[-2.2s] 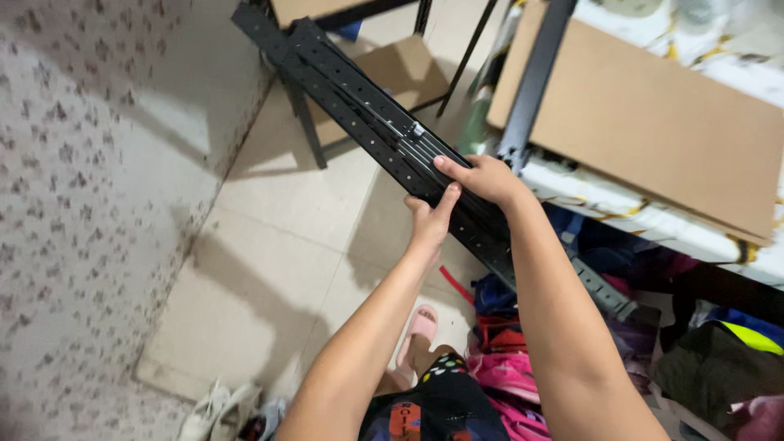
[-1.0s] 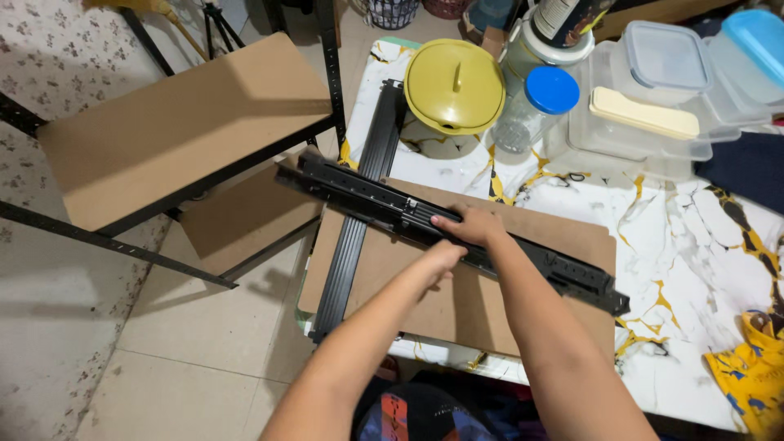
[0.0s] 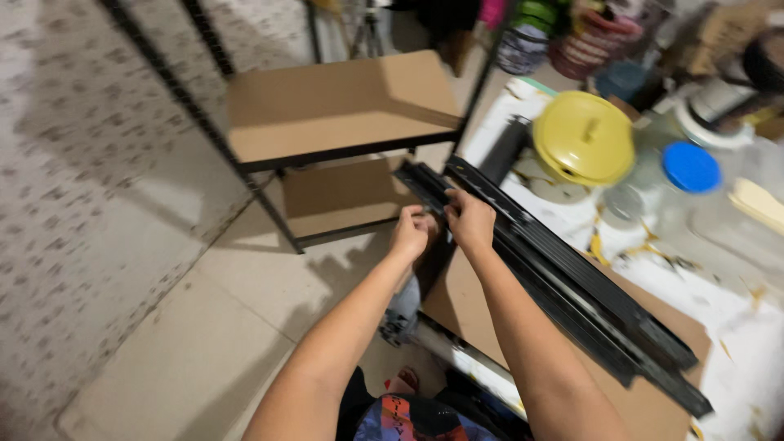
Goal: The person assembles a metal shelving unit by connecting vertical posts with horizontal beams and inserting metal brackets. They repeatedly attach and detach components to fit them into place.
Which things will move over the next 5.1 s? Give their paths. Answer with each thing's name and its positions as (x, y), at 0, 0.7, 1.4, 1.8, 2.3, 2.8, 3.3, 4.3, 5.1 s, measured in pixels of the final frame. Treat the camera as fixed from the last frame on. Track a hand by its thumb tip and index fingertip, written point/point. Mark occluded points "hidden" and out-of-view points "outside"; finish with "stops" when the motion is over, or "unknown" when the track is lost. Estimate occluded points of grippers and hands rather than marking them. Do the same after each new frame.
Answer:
black metal shelving unit: (343, 108) (343, 108) (326, 128) (300, 122) (275, 127) (265, 137) (250, 145) stops
long black metal beam: hidden outside outside outside outside outside (263, 10) stops
left hand: (425, 213)/(419, 207) (216, 112)/(194, 102) (190, 135)/(192, 128) (165, 150)/(170, 144) (132, 136)/(131, 130) (102, 125)/(111, 120) (197, 149)/(145, 110) (413, 197)/(406, 192) (147, 76)/(104, 41)
right hand: (444, 205)/(448, 193) (226, 136)/(231, 119) (203, 134)/(216, 147) (178, 140)/(184, 151) (146, 144)/(151, 139) (127, 147)/(128, 138) (306, 184)/(316, 175) (398, 235)/(408, 202) (211, 83)/(213, 37)

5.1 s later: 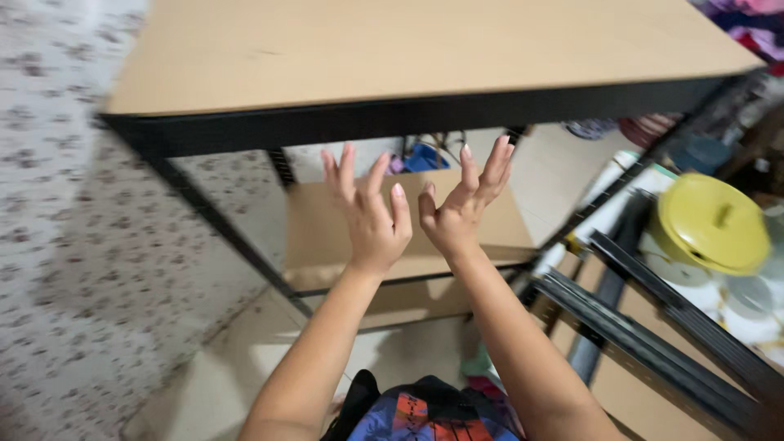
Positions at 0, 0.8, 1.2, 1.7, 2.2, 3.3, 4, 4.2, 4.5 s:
brown shelf board: (429, 43) (479, 6) outside outside outside outside (697, 368) (695, 363) (708, 363)
left hand: (396, 188)/(380, 160) (298, 88)/(313, 54) (317, 74)/(307, 37) (318, 70)/(318, 32) (305, 24)/outside outside (622, 379)/(672, 355) (604, 369)/(638, 344) (613, 378)/(646, 345)
right hand: (430, 185)/(468, 153) (331, 80)/(324, 49) (327, 102)/(321, 40) (337, 57)/(346, 39) (405, 25)/(376, 6) outside (688, 420)/(685, 391) (675, 422)/(683, 383) (665, 425)/(694, 379)

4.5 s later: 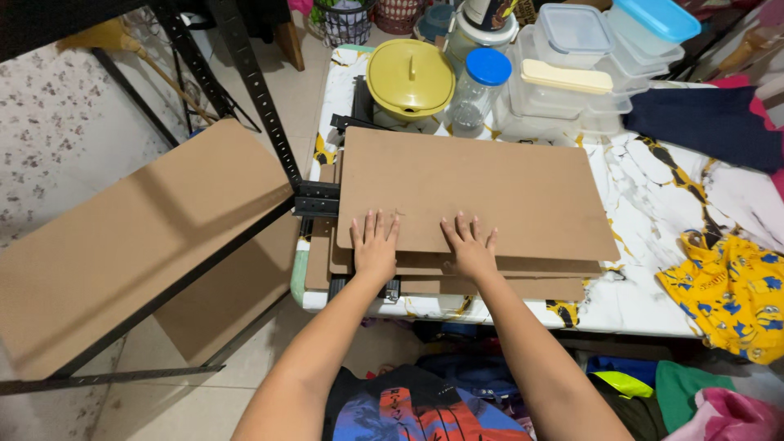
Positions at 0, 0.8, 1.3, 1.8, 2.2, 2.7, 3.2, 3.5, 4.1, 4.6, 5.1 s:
long black metal beam: (61, 17) (61, 17) (61, 17) outside outside outside outside outside outside outside outside
left hand: (392, 261)/(396, 219) (266, 258)/(252, 234) (107, 162)/(93, 129) outside outside outside outside outside outside outside outside
right hand: (445, 268)/(443, 221) (286, 247)/(290, 244) (141, 147)/(110, 110) outside outside (84, 20)/outside outside outside outside outside outside

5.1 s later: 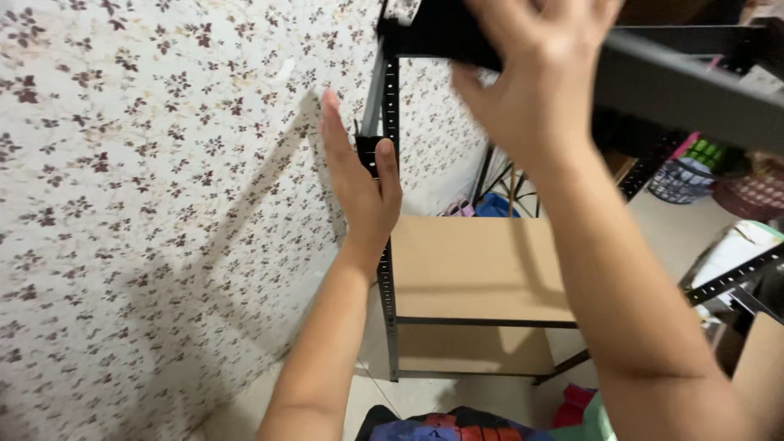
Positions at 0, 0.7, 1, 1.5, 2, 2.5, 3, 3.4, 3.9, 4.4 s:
long black metal beam: (625, 80) (613, 155) (727, 247) (751, 414) outside outside stops
left hand: (389, 141)/(333, 102) (612, 183)/(607, 140) (752, 272)/outside (758, 408)/(746, 389) outside (734, 393)/(749, 384) outside outside outside outside
right hand: (458, 75)/(468, 13) (667, 135)/(697, 107) (689, 275)/(666, 254) outside outside (768, 381)/outside outside outside outside outside

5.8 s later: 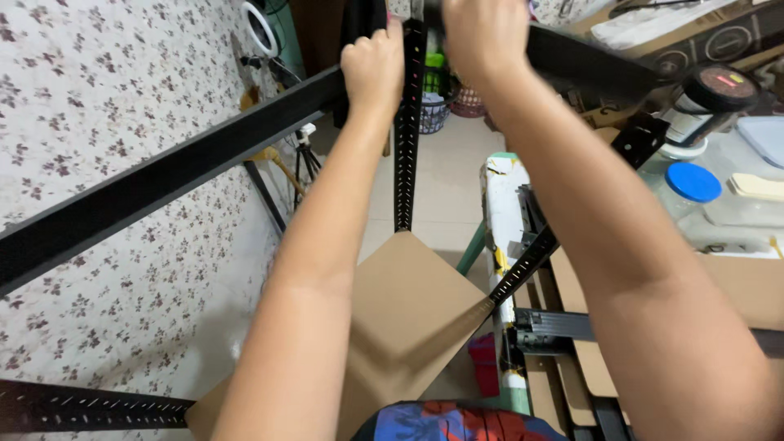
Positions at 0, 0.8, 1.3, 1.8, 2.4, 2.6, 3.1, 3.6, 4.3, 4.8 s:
short black metal beam: (545, 51) outside (658, 261) (636, 265) (657, 288) (657, 288) (657, 288) (657, 288) (657, 288) hidden
long black metal beam: (165, 178) (165, 178) (165, 178) (165, 178) (165, 178) (165, 178) (192, 165) (200, 152) (171, 166) (189, 160)
left hand: (385, 39)/(388, 16) (728, 133)/(772, 92) (616, 244)/(627, 213) (568, 277)/(575, 261) (478, 141)/(491, 120) (403, 69)/(413, 31) (386, 51)/(382, 56) (374, 42)/(376, 37) (333, 100)/(311, 70) (58, 325)/(15, 316)
right hand: (466, 27)/(463, 20) (710, 102)/(735, 77) (598, 276)/(593, 245) (585, 248)/(589, 220) (569, 116)/(575, 90) (458, 95)/(467, 53) (428, 77)/(431, 70) (426, 75)/(435, 75) (362, 90)/(348, 40) (117, 243)/(46, 202)

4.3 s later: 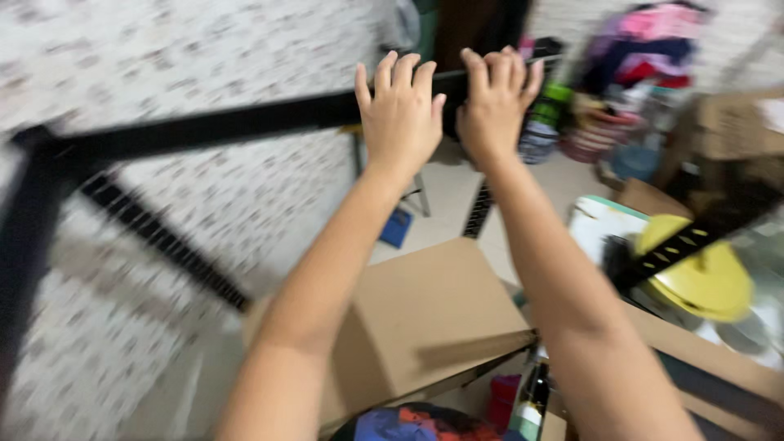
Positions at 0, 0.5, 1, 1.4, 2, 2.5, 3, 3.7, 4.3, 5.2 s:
long black metal beam: (294, 116) (313, 114) (324, 128) (319, 127) (325, 105) (324, 105) (326, 138) (329, 120) (316, 117) hidden
left hand: (439, 97)/(429, 66) (184, 210)/(162, 192) (102, 222)/(87, 213) (147, 152)/(145, 125) (142, 145)/(145, 117) (148, 145)/(145, 116) (155, 146)/(162, 123) (150, 146)/(155, 116) (138, 154)/(138, 119) (112, 134)/(113, 114)
right hand: (467, 96)/(471, 48) (231, 166)/(198, 118) (178, 170)/(127, 131) (180, 160)/(149, 129) (214, 131)/(171, 108) (213, 123)/(162, 98) (200, 136)/(160, 109) (206, 146)/(173, 109) (207, 147)/(173, 107) unknown

